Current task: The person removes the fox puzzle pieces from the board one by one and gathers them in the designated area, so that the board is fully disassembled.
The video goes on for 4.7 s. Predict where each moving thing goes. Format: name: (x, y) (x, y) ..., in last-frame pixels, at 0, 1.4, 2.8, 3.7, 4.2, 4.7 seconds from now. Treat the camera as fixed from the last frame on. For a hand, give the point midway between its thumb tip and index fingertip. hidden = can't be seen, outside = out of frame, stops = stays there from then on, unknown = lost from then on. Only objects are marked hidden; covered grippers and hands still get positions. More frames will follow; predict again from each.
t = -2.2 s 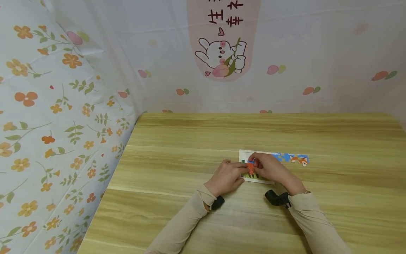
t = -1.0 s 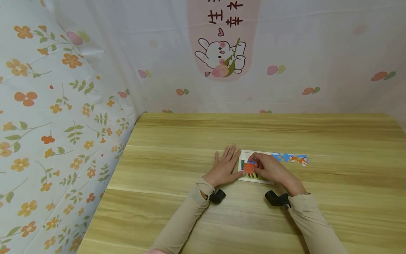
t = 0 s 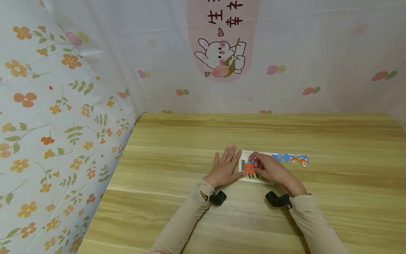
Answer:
puzzle piece with orange fox tail and green bush: (248, 167) (247, 166) (279, 160) (281, 164) (280, 168) (279, 168)
right hand: (254, 166) (253, 164) (285, 160) (288, 165) (287, 168) (287, 169)

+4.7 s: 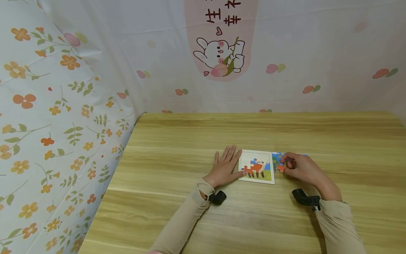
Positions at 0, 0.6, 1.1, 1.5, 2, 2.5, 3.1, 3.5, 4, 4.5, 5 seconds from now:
right hand: (287, 168) (287, 169) (286, 168) (285, 166) (267, 169) (262, 167) stops

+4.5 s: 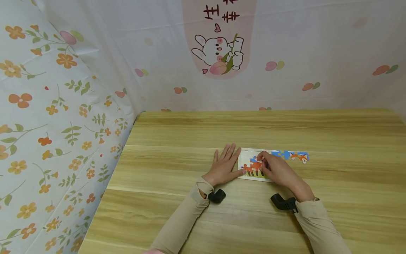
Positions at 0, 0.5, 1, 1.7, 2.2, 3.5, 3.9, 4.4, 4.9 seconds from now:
puzzle piece with orange fox body and blue sky: (256, 164) (256, 164) (255, 163) (256, 163) (263, 160) (287, 161) (291, 165) stops
right hand: (262, 164) (262, 164) (262, 165) (263, 165) (271, 161) (297, 162) (300, 165) (300, 167) (298, 168)

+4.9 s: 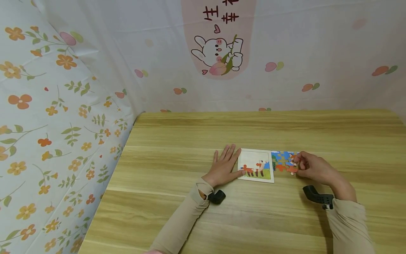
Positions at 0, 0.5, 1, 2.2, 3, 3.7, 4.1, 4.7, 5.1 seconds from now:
puzzle piece with fox chest and blue sky: (265, 165) (265, 165) (265, 165) (265, 165) (264, 165) (264, 165) (265, 164) (270, 162) (281, 159)
right hand: (298, 168) (297, 169) (298, 168) (271, 167) (271, 168) (271, 167) (271, 166) (278, 165) (288, 161)

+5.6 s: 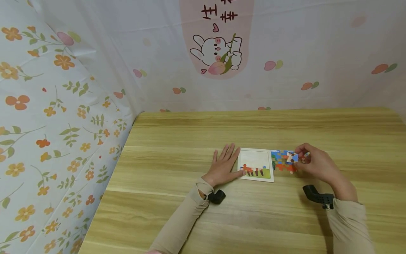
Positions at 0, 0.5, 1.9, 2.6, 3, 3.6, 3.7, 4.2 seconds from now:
puzzle piece with fox chest and blue sky: (292, 157) (301, 161) (305, 167) stops
right hand: (299, 160) (307, 162) (311, 170) (311, 170) (311, 170) (310, 164) (307, 163) (270, 167)

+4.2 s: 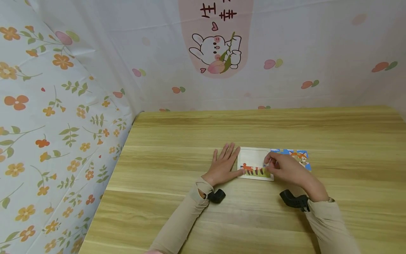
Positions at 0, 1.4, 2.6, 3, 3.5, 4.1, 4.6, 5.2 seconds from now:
corner puzzle piece with grass and orange tail tip: (245, 171) (245, 171) (245, 169) (245, 169) (247, 168) (263, 164) (272, 161) (283, 170)
right hand: (269, 166) (250, 171) (249, 171) (249, 172) (251, 170) (270, 168) (281, 165) (290, 173)

